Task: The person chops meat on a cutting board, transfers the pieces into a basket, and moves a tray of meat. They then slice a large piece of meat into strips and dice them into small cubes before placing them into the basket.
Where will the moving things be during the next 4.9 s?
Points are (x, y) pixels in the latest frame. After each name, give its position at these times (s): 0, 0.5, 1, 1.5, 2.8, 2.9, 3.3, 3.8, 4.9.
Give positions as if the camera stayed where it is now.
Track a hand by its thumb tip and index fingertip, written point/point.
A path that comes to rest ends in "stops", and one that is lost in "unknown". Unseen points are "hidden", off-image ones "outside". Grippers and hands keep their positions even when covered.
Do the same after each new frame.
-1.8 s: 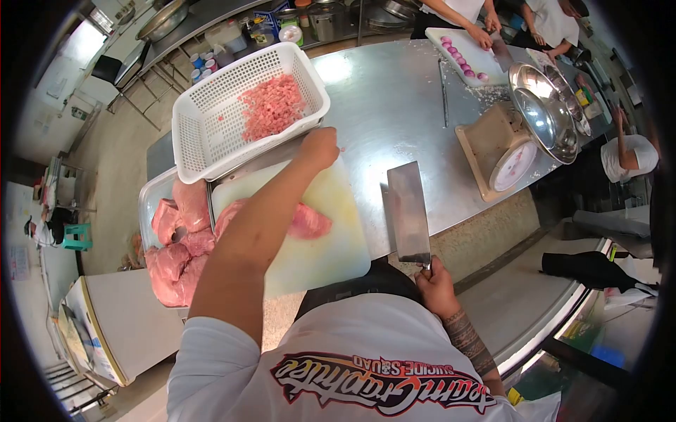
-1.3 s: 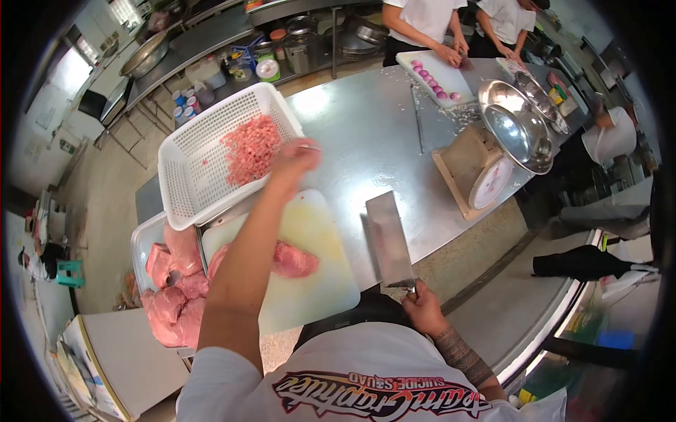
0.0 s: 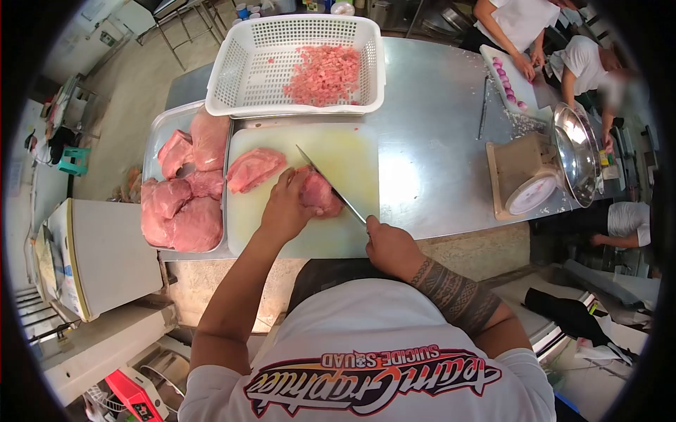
steel meat cleaver: (333, 187) (336, 184) (335, 192) (304, 164) (316, 182) (310, 175) (338, 178) (345, 176) (324, 165)
rounded dark pink meat piece: (319, 193) (318, 194) (318, 193) (316, 190) (324, 187) (323, 188) (333, 180) stops
left hand: (315, 213)/(306, 172) (308, 202)/(307, 171) (311, 203)/(306, 174) (312, 204)/(305, 174) (311, 204)/(304, 176) (308, 204)/(296, 175) (321, 197)/(301, 181) (322, 189)/(319, 162) (315, 182)/(315, 164)
right hand: (374, 243)/(375, 231) (377, 237)/(379, 229) (381, 255)/(385, 245) (344, 213)/(344, 205) (358, 235)/(359, 229) (352, 226)/(352, 219) (378, 236)/(380, 227) (388, 243)/(393, 233) (364, 219)/(366, 209)

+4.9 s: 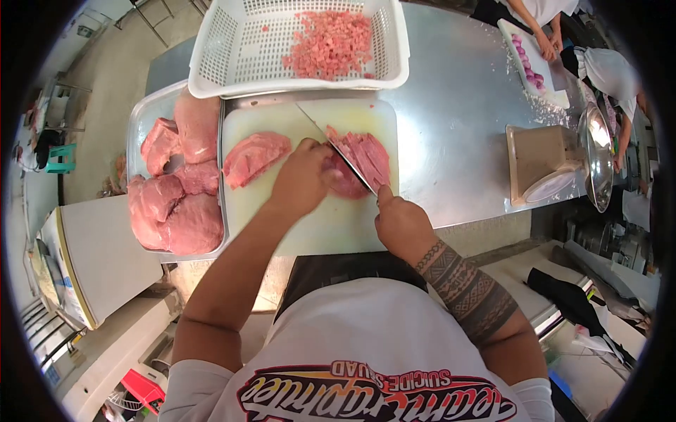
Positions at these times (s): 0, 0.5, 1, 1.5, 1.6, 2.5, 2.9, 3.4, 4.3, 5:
steel meat cleaver: (338, 151) (361, 176) (362, 177) (325, 144) (322, 141) (333, 154) (336, 155) (341, 161) (356, 179) (330, 160)
white perforated plastic basket: (301, 43) (302, 26) (302, 33) stops
left hand: (329, 173)/(329, 151) (294, 82)/(294, 70) (333, 182)/(329, 159) (333, 185)/(326, 158) (332, 184)/(326, 157) (329, 186)/(327, 161) (329, 187)/(325, 161) (327, 186)/(324, 163) (327, 184)/(327, 157) (327, 186)/(321, 163)
right hand: (386, 214)/(387, 202) (402, 241)/(407, 233) (412, 255)/(418, 245) (363, 203)/(366, 194) (361, 200)/(363, 190) (368, 216)/(370, 207) (366, 216)/(366, 206) (371, 228)/(371, 205) (403, 253)/(407, 243) (381, 232)/(382, 218)

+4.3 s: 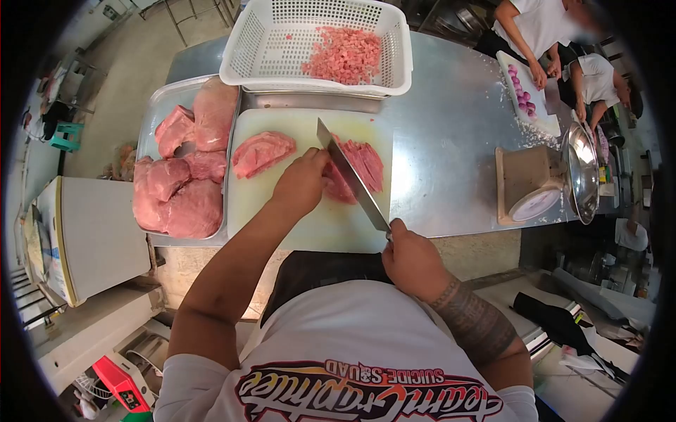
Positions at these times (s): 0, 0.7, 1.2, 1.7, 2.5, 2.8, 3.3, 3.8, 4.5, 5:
steel meat cleaver: (353, 176) (331, 158) (345, 171) (318, 148) (340, 178) (314, 150) (329, 164) (340, 180) (314, 150) (339, 192)
left hand: (326, 182)/(328, 157) (326, 183)/(323, 162) (328, 183)/(323, 162) (326, 183)/(322, 165) (326, 183)/(320, 169) (323, 182)/(316, 166) (324, 183)/(320, 168) (323, 184)/(318, 172) stops
right hand: (391, 248)/(395, 239) (372, 226)/(373, 214) (389, 244)/(392, 231) (349, 201)/(351, 191) (385, 249)/(388, 237) (349, 207)/(351, 197) (370, 229)/(373, 217) (384, 255)/(391, 243) (346, 208)/(350, 199) (377, 268)/(383, 257)

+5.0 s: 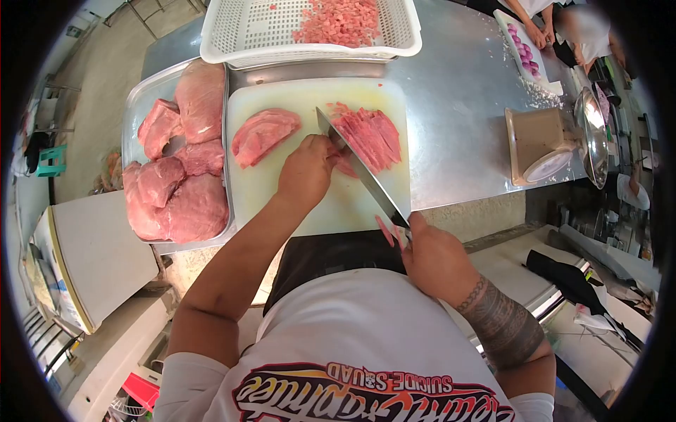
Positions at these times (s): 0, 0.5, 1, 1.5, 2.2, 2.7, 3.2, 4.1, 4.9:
steel meat cleaver: (361, 169) (320, 135) (322, 130) (399, 110) (409, 126) (420, 155) (422, 151) (422, 145) (375, 128)
rounded dark pink meat piece: (364, 141) (359, 141) (364, 140) (374, 145) (378, 144) (373, 146) (380, 145) (356, 139) (350, 136)
left hand: (337, 159)/(330, 150) (330, 162)/(323, 153) (333, 164)/(326, 151) (373, 155)/(377, 128) (375, 177)/(394, 162) (320, 177)/(373, 128) (339, 161)/(400, 138) (356, 173)/(350, 118) (372, 172)/(338, 107)
right hand: (411, 248)/(417, 236) (370, 208)/(371, 198) (370, 194)/(372, 179) (438, 179)/(443, 174) (421, 187)/(423, 177) (419, 219)/(425, 217) (417, 219)/(423, 216) (422, 216)/(428, 218) (415, 187)/(421, 179)

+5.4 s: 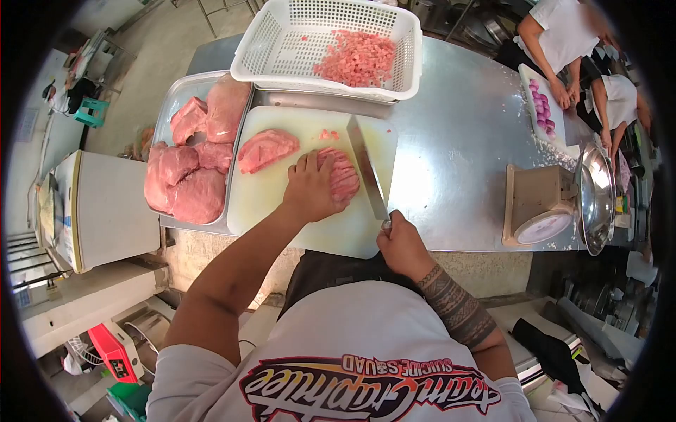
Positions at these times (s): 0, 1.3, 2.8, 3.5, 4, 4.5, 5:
steel meat cleaver: (368, 168) (391, 184) (355, 172) (338, 149) (349, 183) (342, 159) (326, 143)
left hand: (344, 201)/(331, 154) (337, 128)/(334, 117) (348, 178)/(341, 160) (345, 173)/(337, 151) (341, 180)/(335, 160) (334, 174)/(331, 157) (340, 178)/(331, 157)
right hand: (382, 234)/(390, 230) (391, 242)/(400, 233) (378, 240)/(373, 188) (360, 209)/(357, 160) (381, 252)/(371, 195) (371, 221)/(361, 169) (354, 208)/(346, 161)

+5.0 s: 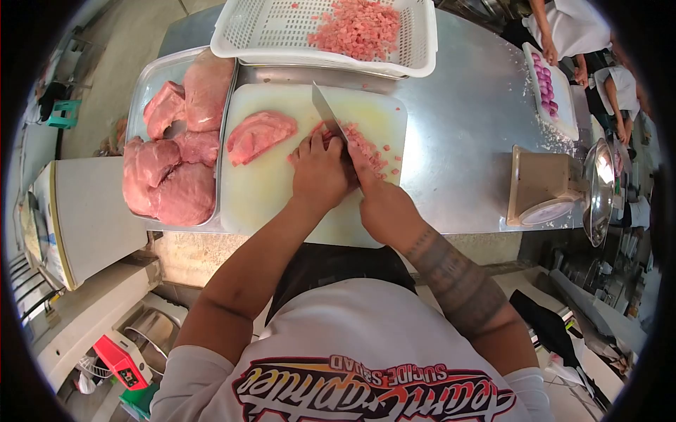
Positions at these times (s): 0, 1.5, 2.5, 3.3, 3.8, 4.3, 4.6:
steel meat cleaver: (334, 128) (364, 158) (355, 149) (331, 126) (302, 108) (341, 145) (338, 161)
rounded dark pink meat piece: (330, 156) (326, 172) (323, 147) (322, 146) (318, 142) (318, 155) (323, 153)
oblong pale pink meat slab: (261, 136) (244, 152) (239, 165) stops
left hand: (347, 164)/(337, 140) (266, 159)/(234, 129) (321, 138)/(313, 118) (319, 141)/(313, 123) (318, 133)/(309, 115) (305, 131)/(302, 124) (311, 144)/(308, 125)
right hand: (369, 201)/(359, 148) (393, 218)/(388, 168) (395, 221)/(385, 164) (383, 205)/(364, 146) (342, 172)/(325, 122) (377, 207)/(366, 155) (384, 236)/(368, 177)

